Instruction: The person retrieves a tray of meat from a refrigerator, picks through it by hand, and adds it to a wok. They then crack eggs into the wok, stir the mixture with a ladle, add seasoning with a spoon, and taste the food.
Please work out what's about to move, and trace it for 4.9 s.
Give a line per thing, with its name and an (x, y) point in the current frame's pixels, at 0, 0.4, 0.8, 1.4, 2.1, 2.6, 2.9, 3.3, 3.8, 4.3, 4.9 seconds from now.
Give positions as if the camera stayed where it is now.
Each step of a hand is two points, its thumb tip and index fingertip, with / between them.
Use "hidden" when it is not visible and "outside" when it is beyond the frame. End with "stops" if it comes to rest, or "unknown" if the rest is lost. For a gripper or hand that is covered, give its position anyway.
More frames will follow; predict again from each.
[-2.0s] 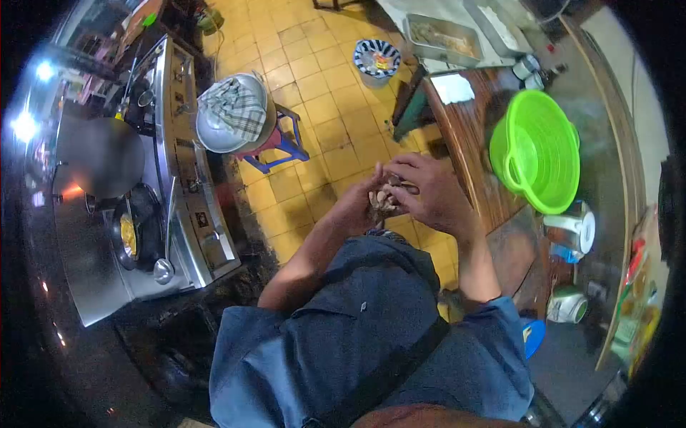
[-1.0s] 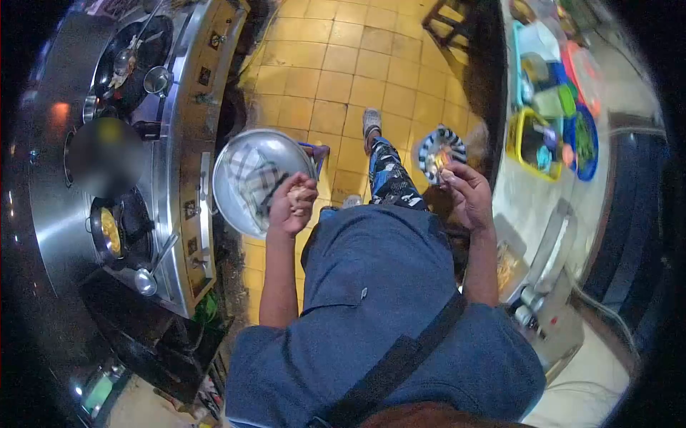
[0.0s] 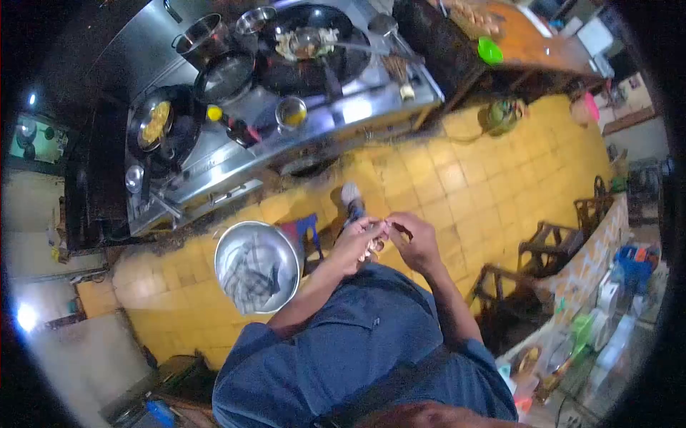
handful of meat pieces: (373, 247) (351, 120) (314, 43) (294, 26) (308, 19) (316, 7) (314, 7) (318, 6) stops
left hand: (381, 221)/(386, 226) (360, 99)/(364, 104) (305, 31)/(321, 31) (291, 18)/(297, 19) (303, 14)/(303, 16) (311, 4)/(316, 9) (313, 6)/(316, 7) (316, 3)/(315, 5) (319, 5)/(317, 7) (313, 7)/(315, 10) (319, 8)/(319, 8)
right hand: (389, 229)/(389, 221) (366, 101)/(365, 97) (329, 23)/(326, 23) (336, 4)/(333, 7) (334, 24)/(333, 26) (322, 2)/outside (320, 7)/(316, 5) (322, 7)/(317, 5) (328, 4)/(325, 3) stops

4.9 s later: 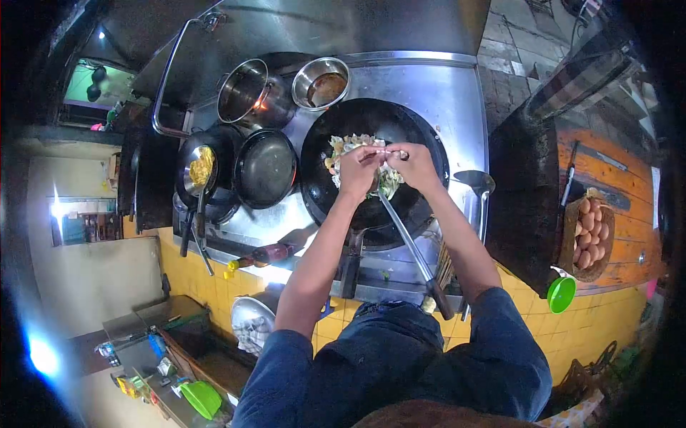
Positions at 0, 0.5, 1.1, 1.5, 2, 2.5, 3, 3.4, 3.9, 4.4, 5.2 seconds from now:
left hand: (382, 154)/(383, 150) (375, 147)/(376, 142) (390, 165)/(393, 146) (382, 157)/(383, 151) (392, 162)/(391, 153) (376, 154)/(377, 149) (365, 150)/(366, 139) (291, 278)/(291, 271) (338, 358)/(341, 356) (343, 325)/(343, 325) (349, 326)/(350, 326)
right hand: (390, 157)/(389, 151) (397, 151)/(394, 143) (399, 156)/(398, 147) (395, 157)/(391, 152) (400, 159)/(397, 155) (386, 154)/(385, 150) (405, 146)/(401, 136) (386, 212)/(386, 198) (331, 360)/(323, 351) (352, 333)/(348, 321) (351, 332)/(348, 320)

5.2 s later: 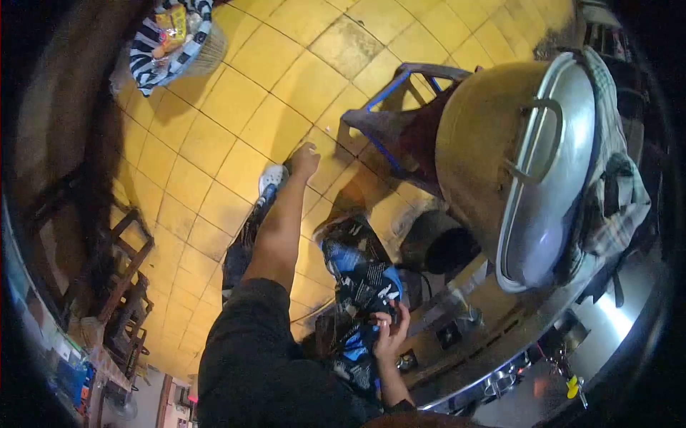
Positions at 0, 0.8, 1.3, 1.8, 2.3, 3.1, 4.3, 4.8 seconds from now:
long steel ladle with dark handle: (457, 415) (457, 415) (457, 415) (461, 412) outside (561, 372) (492, 426) (467, 416)
small pale food scrap: (327, 129) (330, 153) (415, 375) (505, 426) hidden hidden hidden hidden
left hand: (316, 150)/(312, 146) (330, 153)/(330, 156) (407, 367)/(412, 361) (505, 426)/(505, 420) (507, 424)/(503, 416) (401, 294)/(406, 278) (508, 372)/(501, 353) (550, 370)/(541, 357)
right hand: (385, 320)/(400, 304) (384, 311)/(394, 299) outside/(435, 424) outside outside (559, 385)/(558, 388) outside outside

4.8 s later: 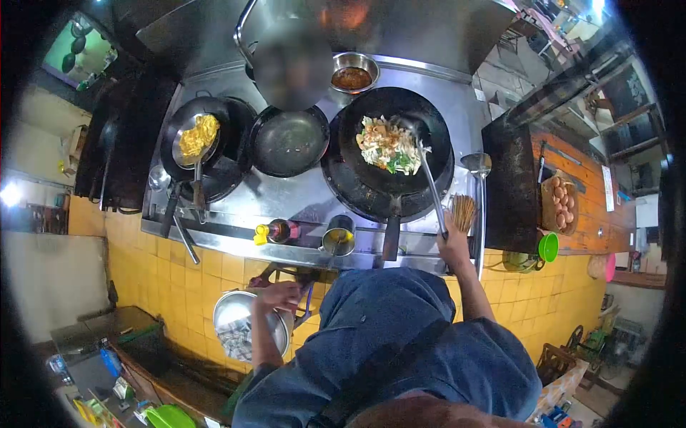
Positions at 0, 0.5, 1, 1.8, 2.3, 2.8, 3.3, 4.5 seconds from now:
long steel ladle with dark handle: (429, 180) (431, 180) (420, 178) (420, 178) (426, 187) (426, 184) (416, 185) (412, 180)
left hand: (292, 293)/(297, 287) (281, 157)/(280, 152) (277, 157)/(280, 150) (232, 269)/(223, 265) (210, 266)/(203, 263) (218, 284)/(222, 282) (313, 265)/(311, 255) (377, 262)/(375, 253)
right hand: (446, 234)/(452, 211) (432, 242)/(440, 218) (318, 173)/(314, 155) (291, 181)/(288, 178) (432, 237)/(436, 230) (436, 237)/(442, 225) (432, 240)/(435, 224) (436, 231)/(441, 215)

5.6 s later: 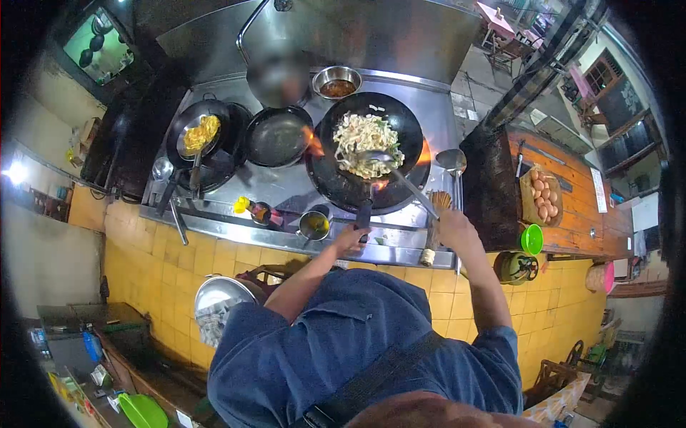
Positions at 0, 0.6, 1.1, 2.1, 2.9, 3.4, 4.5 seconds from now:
long steel ladle with dark handle: (409, 187) (392, 195) (405, 192) (387, 171) (395, 197) (410, 181) (389, 183)
black wok with stir-fry: (370, 139) (369, 157) (371, 160) (366, 139) (370, 156) (372, 159) (369, 139)
left hand: (370, 229)/(367, 230) (384, 223)/(381, 227) (378, 248)/(373, 251) (372, 219)/(369, 220) (386, 244)/(384, 249) (382, 254)/(379, 259) (373, 216)/(369, 217)
right hand: (425, 220)/(426, 206) (437, 238)/(434, 218) (438, 238)/(440, 220) (411, 217)/(414, 200) (431, 249)/(432, 227) (444, 241)/(448, 217) (397, 213)/(388, 210)

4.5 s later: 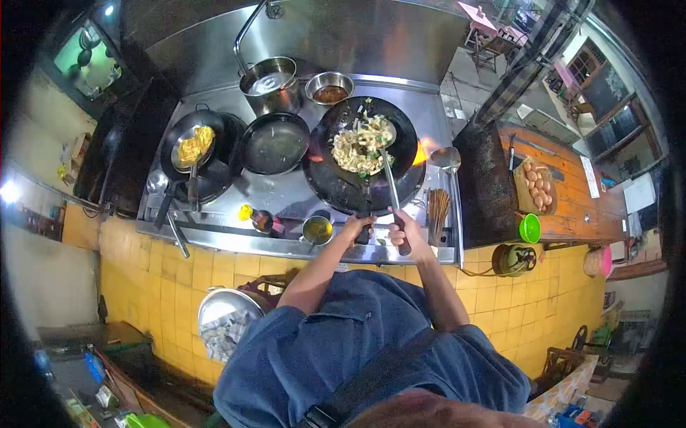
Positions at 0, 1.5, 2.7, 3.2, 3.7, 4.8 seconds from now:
black wok with stir-fry: (366, 142) (371, 165) (369, 143) (371, 144) (384, 168) hidden
left hand: (376, 217)/(372, 219) (391, 252)/(387, 259) (372, 217)/(368, 218) (366, 216)/(365, 220) (340, 300)/(337, 298) (448, 402)/(447, 397)
right hand: (401, 212)/(391, 210) (431, 244)/(431, 224) (407, 223)/(411, 206) (396, 227)/(396, 221) (435, 415)/(435, 414) outside

